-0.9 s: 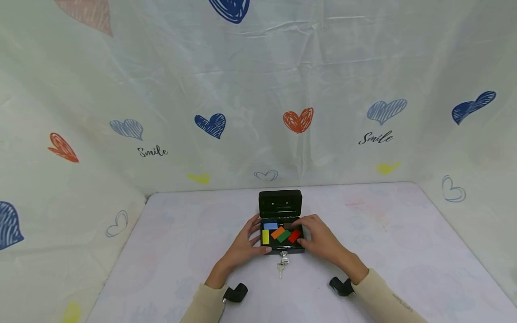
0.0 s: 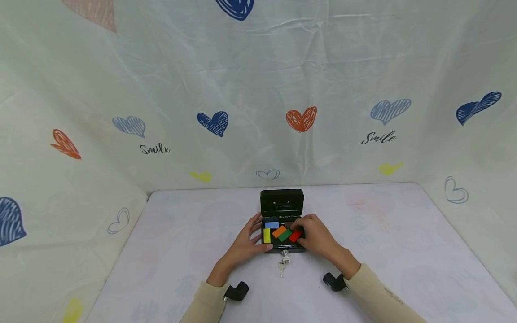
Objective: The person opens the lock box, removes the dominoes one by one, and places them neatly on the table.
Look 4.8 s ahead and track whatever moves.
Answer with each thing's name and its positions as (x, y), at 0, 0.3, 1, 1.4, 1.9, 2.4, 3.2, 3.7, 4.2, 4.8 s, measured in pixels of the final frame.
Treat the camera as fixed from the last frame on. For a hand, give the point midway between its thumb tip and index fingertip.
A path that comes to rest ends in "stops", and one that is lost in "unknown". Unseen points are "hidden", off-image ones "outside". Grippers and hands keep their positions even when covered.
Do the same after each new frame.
red domino: (295, 236) (295, 237) (293, 237) (294, 234) (294, 228) (297, 226) (314, 224) (326, 223) (334, 219) (340, 216)
right hand: (293, 238) (294, 239) (292, 239) (292, 237) (292, 231) (296, 229) (314, 229) (327, 229) (337, 225) (343, 222)

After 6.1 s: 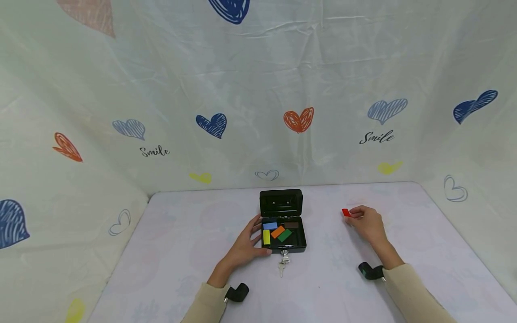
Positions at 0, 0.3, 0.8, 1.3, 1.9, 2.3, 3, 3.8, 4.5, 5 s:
right hand: (349, 218) (348, 219) (347, 219) (330, 220) (301, 234) (292, 237) (284, 239) (283, 239) (284, 241) (290, 237)

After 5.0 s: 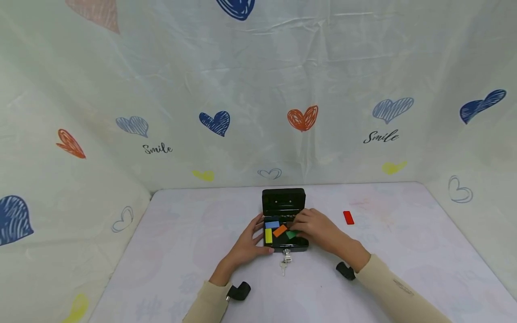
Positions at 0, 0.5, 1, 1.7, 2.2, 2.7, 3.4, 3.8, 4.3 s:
green domino: (292, 234) (309, 230) (330, 224) (355, 219) (362, 216) (365, 215) (359, 214) stops
right hand: (292, 236) (310, 234) (332, 228) (357, 225) (364, 223) (367, 220) (362, 220) stops

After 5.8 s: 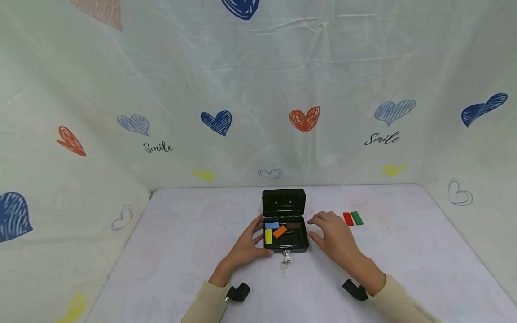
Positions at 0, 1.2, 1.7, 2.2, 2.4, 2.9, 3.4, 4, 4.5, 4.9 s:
orange domino: (280, 231) (280, 231) (280, 231) (280, 231) (280, 231) (280, 232) (280, 233) (281, 235) (282, 234) (291, 233)
right hand: (307, 233) (289, 233) (287, 234) (287, 233) (287, 233) (283, 234) (280, 236) (279, 237) (282, 236) (290, 237)

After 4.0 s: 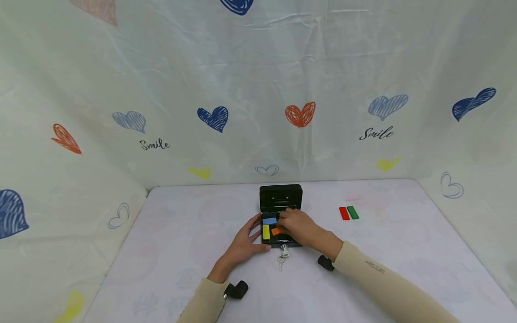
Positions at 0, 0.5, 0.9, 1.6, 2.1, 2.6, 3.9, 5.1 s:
orange domino: (278, 231) (279, 230) (288, 228) (303, 228) (316, 226) (330, 224) (362, 214) (364, 211)
right hand: (277, 232) (279, 231) (288, 232) (304, 233) (317, 232) (333, 230) (366, 221) (367, 219)

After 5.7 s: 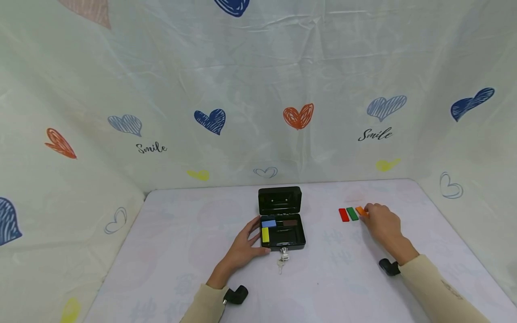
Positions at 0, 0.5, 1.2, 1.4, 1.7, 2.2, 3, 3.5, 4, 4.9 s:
yellow domino: (265, 234) (265, 234) (265, 234) (265, 234) (265, 234) (265, 234) (265, 234) (266, 237) (271, 240) (284, 232)
right hand: (364, 219) (356, 215) (322, 228) (310, 230) (295, 233) (278, 236) (268, 242) (266, 243) (267, 241) (284, 236)

